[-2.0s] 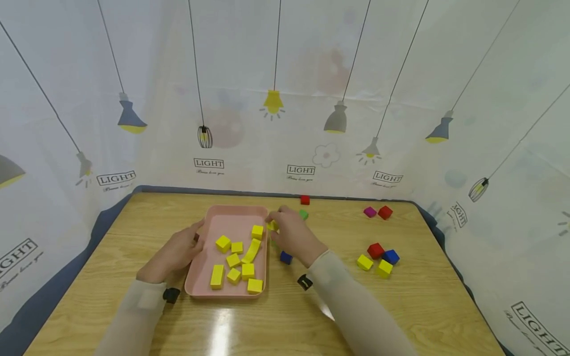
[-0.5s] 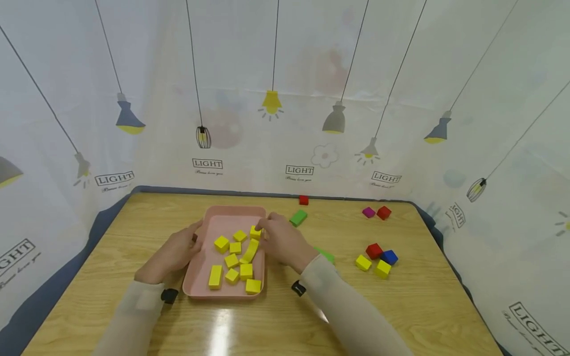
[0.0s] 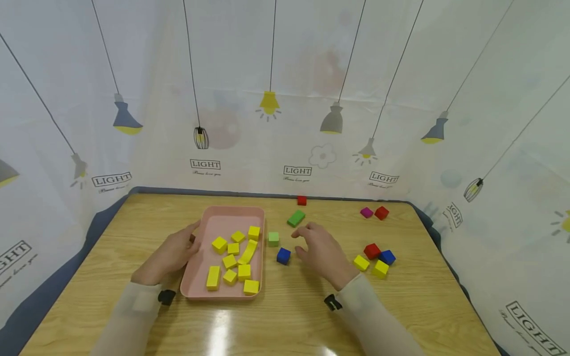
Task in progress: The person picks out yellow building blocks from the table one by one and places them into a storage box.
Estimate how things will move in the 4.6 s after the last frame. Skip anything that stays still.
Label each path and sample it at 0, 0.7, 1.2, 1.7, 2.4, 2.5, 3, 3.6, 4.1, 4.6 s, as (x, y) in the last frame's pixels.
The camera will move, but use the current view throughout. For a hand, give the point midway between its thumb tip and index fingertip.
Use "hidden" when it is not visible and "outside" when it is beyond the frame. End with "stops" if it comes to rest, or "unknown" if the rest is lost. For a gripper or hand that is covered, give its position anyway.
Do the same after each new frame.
yellow block: (381, 268) (381, 268) (381, 268) (381, 268) (377, 269) (377, 269) (374, 265) (349, 256) (314, 253) (282, 254)
right hand: (294, 241) (353, 250) (368, 256) (370, 262) (367, 265) (367, 265) (364, 261) (341, 253) (307, 251) (278, 252)

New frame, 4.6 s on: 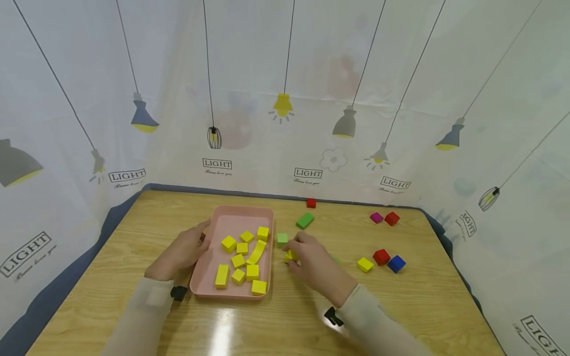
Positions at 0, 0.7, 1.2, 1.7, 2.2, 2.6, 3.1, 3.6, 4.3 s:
yellow block: (290, 256) (264, 256) (262, 255) (261, 257) stops
right hand: (286, 254) (261, 256) (260, 254) (261, 255) (270, 253) (291, 250) (329, 250) (356, 254) (357, 259)

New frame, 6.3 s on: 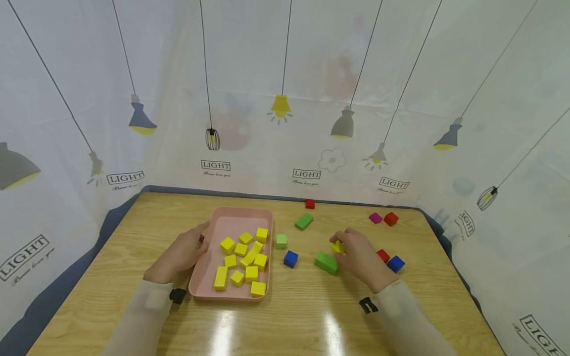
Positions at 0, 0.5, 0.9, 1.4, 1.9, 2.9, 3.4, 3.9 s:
yellow block: (338, 247) (312, 236) (298, 233) (283, 228) (268, 222) stops
right hand: (331, 245) (307, 237) (292, 233) (280, 228) (267, 223) (261, 219) (266, 220) (278, 223)

